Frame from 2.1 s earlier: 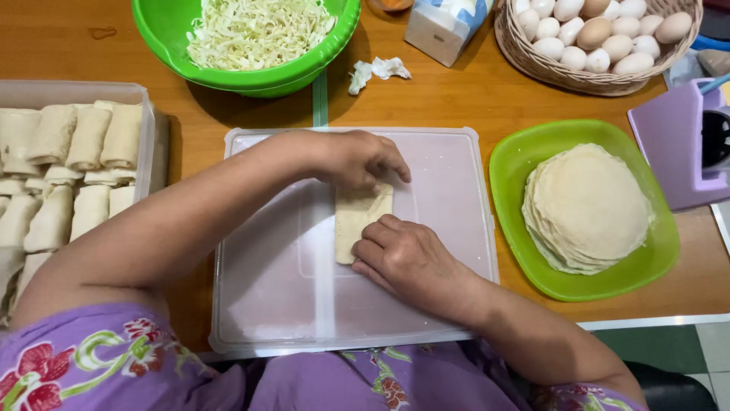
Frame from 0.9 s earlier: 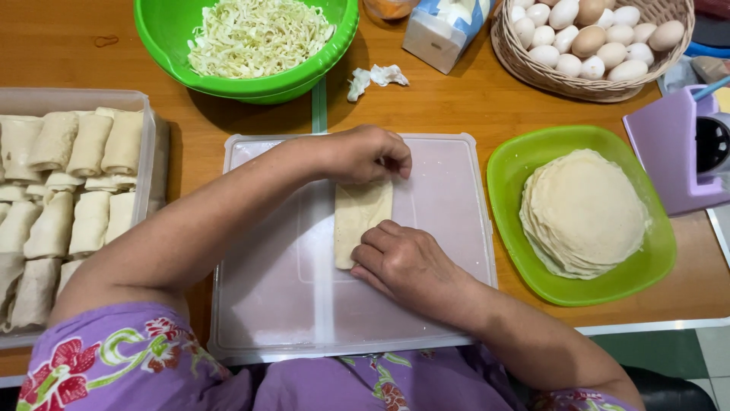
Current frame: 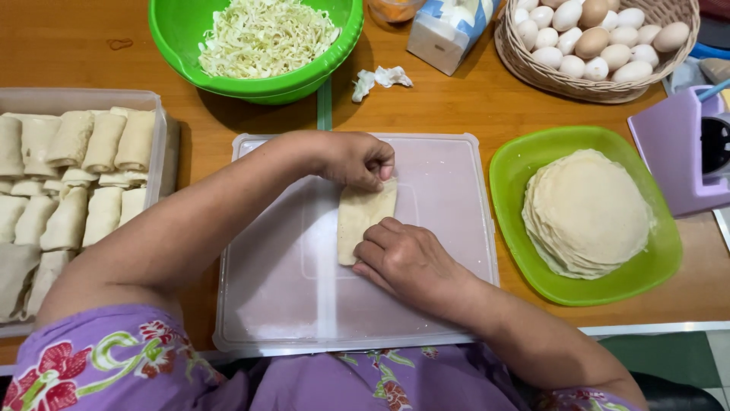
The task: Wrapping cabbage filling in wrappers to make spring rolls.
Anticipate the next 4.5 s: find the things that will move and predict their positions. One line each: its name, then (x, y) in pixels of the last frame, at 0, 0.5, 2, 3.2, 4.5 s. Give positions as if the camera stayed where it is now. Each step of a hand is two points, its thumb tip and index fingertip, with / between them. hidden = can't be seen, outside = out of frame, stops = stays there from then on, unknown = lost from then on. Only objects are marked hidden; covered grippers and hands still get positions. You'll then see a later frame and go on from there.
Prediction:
spring roll: (365, 220) (365, 219) (365, 220) (350, 214) (363, 211)
left hand: (378, 192)/(381, 181) (372, 175)/(380, 162) (346, 247)/(350, 237) (341, 261)/(351, 240) (353, 220)/(353, 216)
right hand: (358, 272)/(363, 258) (359, 273)/(365, 259) (369, 269)/(366, 256) (366, 255)/(357, 239) (376, 215)/(376, 210)

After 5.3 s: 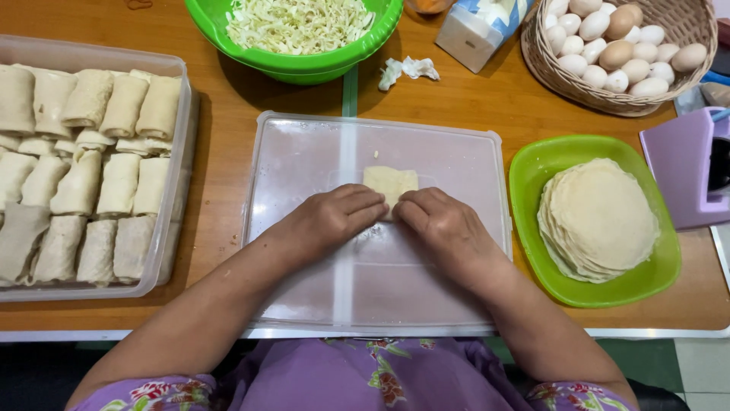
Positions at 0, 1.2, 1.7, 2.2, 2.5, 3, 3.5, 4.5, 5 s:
spring roll: (390, 190) (395, 178) (392, 186) (396, 184) (393, 184) (393, 192) (398, 189) (309, 135) outside
left hand: (365, 222)/(383, 207) (384, 192)/(393, 170) (385, 179)/(383, 170) (382, 192)/(388, 175) (386, 198)/(392, 176) (384, 190)/(396, 178) (382, 184)/(393, 175) (283, 131)/(299, 115) outside
right hand: (406, 225)/(403, 213) (408, 194)/(406, 172) (407, 180)/(406, 168) (399, 203)/(395, 166) (407, 191)/(400, 173) (411, 191)/(406, 179) (415, 187)/(410, 164) (426, 168)/(410, 152) (415, 177)/(404, 160)

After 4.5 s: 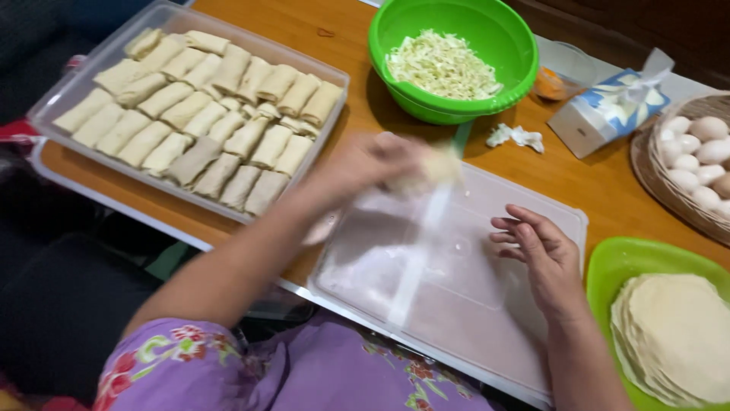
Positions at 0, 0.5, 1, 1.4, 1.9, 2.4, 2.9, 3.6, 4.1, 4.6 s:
spring roll: (429, 170) (188, 35) (204, 46) (213, 47) (241, 72) stops
left hand: (418, 159)/(430, 152) (192, 31)/(193, 31) (209, 44)/(205, 48) (206, 43)/(206, 51) (210, 60)/(207, 64) (447, 113)/(455, 67) (670, 292)/(697, 276) (706, 286)/(702, 285) (697, 284)/(705, 277) (699, 280)/(693, 272)
right hand: (524, 227)/(510, 210) (508, 234)/(500, 217) (502, 233)/(493, 218) (502, 234)/(491, 221) (505, 243)/(496, 231) (546, 235)/(538, 220) outside outside outside outside

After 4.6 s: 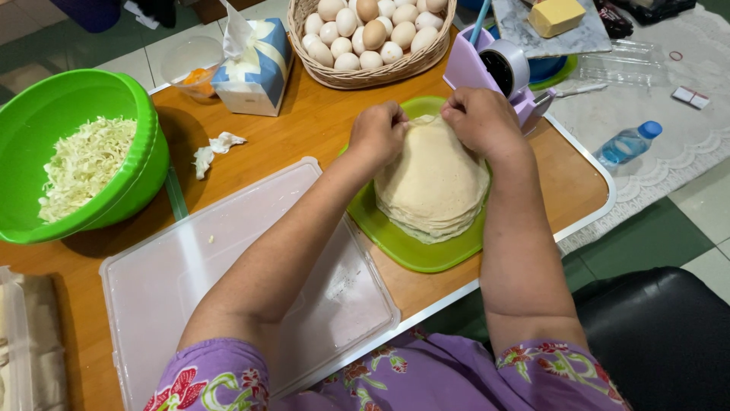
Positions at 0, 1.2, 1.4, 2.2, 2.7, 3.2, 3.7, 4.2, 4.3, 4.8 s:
round spring roll wrapper: (431, 169) (431, 172) (432, 173) (438, 169) (449, 183) (323, 265) (235, 297) (262, 284) (257, 286) (223, 299)
left hand: (407, 125)/(402, 122) (420, 120)/(422, 118) (426, 118)/(423, 113) (412, 153)/(415, 142) (419, 196)/(418, 192) (279, 264)/(292, 250) (214, 367)/(221, 338) (218, 257)/(217, 244) (210, 259)/(221, 255) (200, 260)/(238, 271)
right hand: (444, 113)/(450, 111) (436, 119)/(437, 110) (431, 129)/(432, 120) (434, 123)/(430, 124) (439, 146)/(431, 146) (316, 218)/(314, 216) (284, 296)/(263, 294) (248, 254)/(252, 234) (247, 255)/(253, 238) (204, 322)/(191, 307)

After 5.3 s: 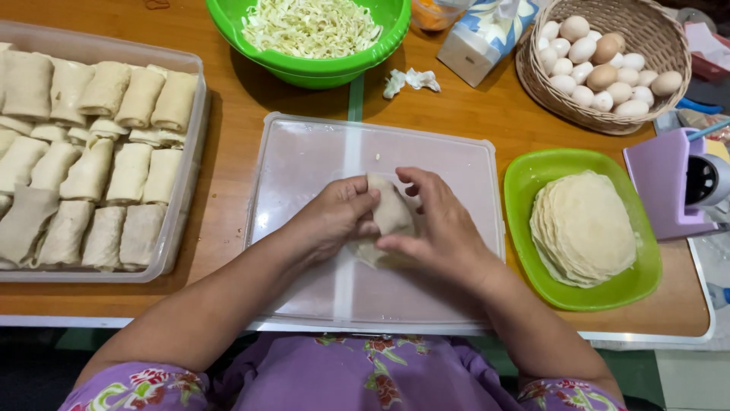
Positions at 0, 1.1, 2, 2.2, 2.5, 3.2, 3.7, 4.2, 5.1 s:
round spring roll wrapper: (387, 219) (376, 215) (394, 202) (395, 200) (392, 189) (394, 190) (397, 189) (400, 190) (398, 199)
left hand: (380, 191)/(398, 195) (363, 174)/(378, 180) (361, 230)/(366, 205) (365, 268)/(371, 240) (382, 238)/(380, 221) (385, 197)/(379, 198) (404, 229)/(402, 206) (406, 213)/(401, 210) (400, 235)/(396, 231)
right hand: (381, 239)/(397, 176) (402, 205)/(407, 197) (409, 249)/(406, 231) (407, 248)/(406, 234) (408, 218)/(406, 209) (418, 204)/(417, 194) (424, 206)/(423, 214) (419, 222)/(429, 210) (414, 235)/(423, 229)

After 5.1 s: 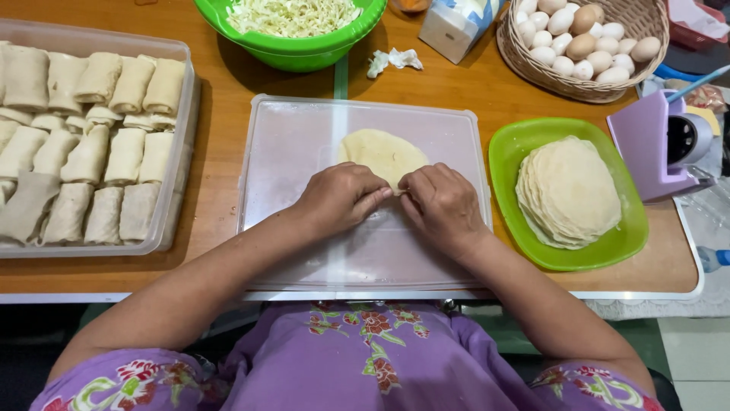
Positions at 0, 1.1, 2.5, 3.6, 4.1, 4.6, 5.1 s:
round spring roll wrapper: (383, 161) (375, 172) (374, 177) (355, 173) stops
left hand: (387, 196)/(384, 194) (335, 173)/(321, 163) (332, 158)/(319, 128) (337, 157)/(337, 145) stops
right hand: (401, 195)/(408, 188) (407, 175)/(407, 155) (413, 180)/(414, 167) (272, 15)/(260, 5) outside (309, 35)/(295, 10) outside

